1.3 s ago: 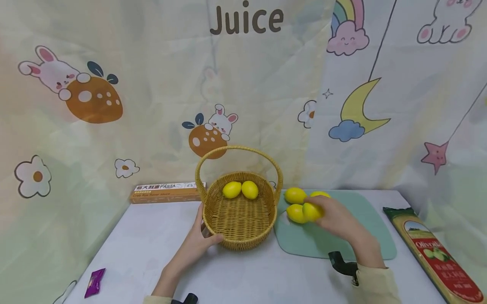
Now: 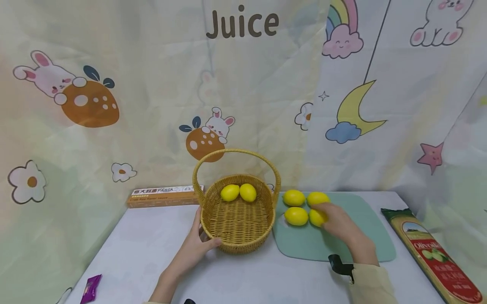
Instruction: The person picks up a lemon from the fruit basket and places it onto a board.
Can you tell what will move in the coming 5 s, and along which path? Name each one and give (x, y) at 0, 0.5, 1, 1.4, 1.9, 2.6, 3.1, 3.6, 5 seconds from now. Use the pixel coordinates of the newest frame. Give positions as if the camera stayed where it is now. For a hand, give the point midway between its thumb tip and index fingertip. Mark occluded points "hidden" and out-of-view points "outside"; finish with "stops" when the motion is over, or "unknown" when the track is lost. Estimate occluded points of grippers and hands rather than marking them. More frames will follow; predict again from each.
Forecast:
yellow lemon: (248, 193) (248, 193) (248, 193) (248, 193) (248, 193) (248, 193) (245, 194) (245, 193) (252, 213)
right hand: (321, 216) (320, 215) (308, 212) (291, 214) (270, 212) (249, 200) (244, 197) (246, 192) (247, 209)

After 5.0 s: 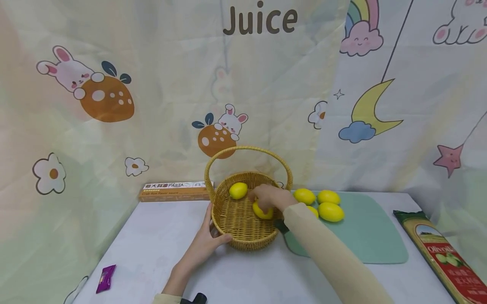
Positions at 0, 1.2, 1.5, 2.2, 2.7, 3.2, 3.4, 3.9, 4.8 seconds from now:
yellow lemon: (263, 210) (260, 221) (259, 219) (268, 214) (283, 215) (297, 222) (302, 228) (310, 235) (313, 232)
right hand: (258, 206) (260, 223) (259, 220) (268, 217) (283, 217) (298, 225) (303, 229) (310, 235) (315, 232)

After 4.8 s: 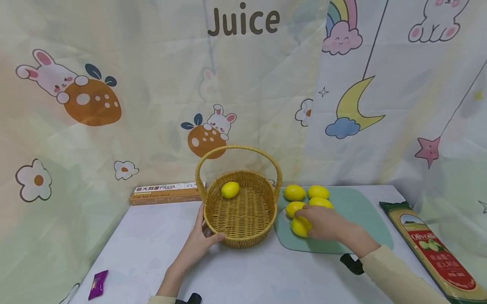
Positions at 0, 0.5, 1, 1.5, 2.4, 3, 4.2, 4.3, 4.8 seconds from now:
yellow lemon: (230, 190) (230, 190) (230, 190) (230, 190) (230, 190) (229, 189) (223, 207) (224, 209) (225, 222)
right hand: (305, 227) (289, 219) (270, 210) (254, 206) (243, 196) (236, 193) (227, 204) (227, 207) (226, 226)

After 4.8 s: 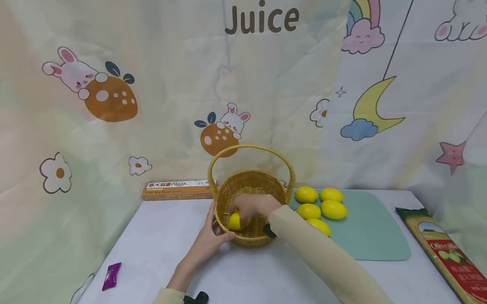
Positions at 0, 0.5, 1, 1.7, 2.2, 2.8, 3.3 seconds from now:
yellow lemon: (236, 221) (246, 228) (248, 232) (268, 222) (284, 226) (317, 220) (340, 221)
right hand: (237, 225) (249, 231) (249, 234) (266, 224) (284, 226) (317, 221) (340, 222)

